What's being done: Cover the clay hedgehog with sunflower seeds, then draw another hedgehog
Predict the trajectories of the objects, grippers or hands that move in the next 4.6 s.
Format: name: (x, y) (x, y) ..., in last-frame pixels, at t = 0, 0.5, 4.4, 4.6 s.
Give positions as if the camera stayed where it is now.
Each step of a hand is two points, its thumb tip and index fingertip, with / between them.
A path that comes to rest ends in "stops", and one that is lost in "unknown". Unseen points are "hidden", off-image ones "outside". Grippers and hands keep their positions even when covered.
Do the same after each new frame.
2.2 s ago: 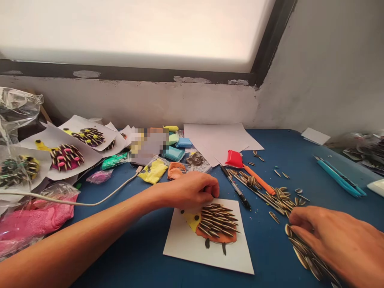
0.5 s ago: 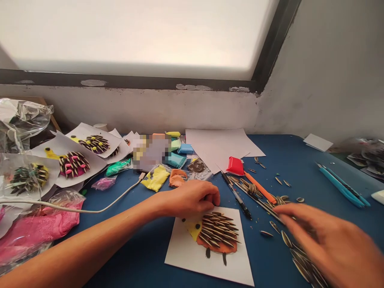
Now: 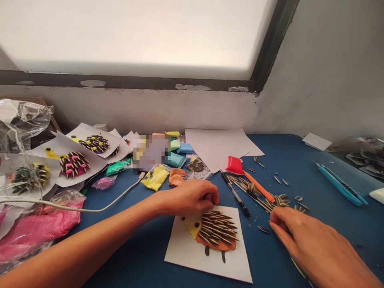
striped sunflower seed: (263, 230) (255, 219) hidden hidden
right hand: (269, 220)/(275, 233) (257, 220)/(256, 224) unknown

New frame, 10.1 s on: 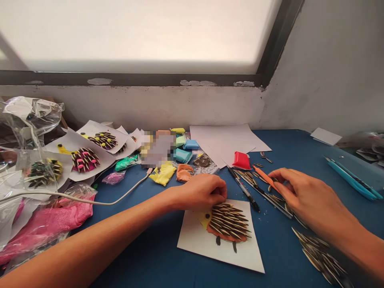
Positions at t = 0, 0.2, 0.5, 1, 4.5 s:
right hand: (272, 180)/(270, 183) (271, 180)/(267, 185) (265, 177)/(261, 180) (264, 174)/(265, 181) (285, 207)/(283, 203)

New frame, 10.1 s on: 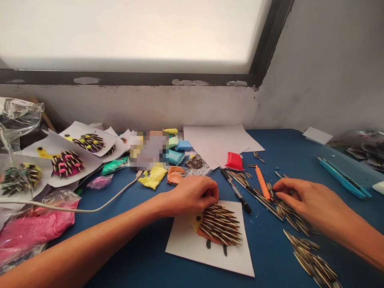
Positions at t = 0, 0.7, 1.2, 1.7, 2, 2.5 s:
striped sunflower seed: hidden hidden (269, 185) (282, 179) (286, 178) hidden
right hand: (277, 192)/(276, 196) (266, 186)/(265, 192) (271, 188)/(273, 194) (285, 182)/(282, 185) (289, 184)/(288, 188) unknown

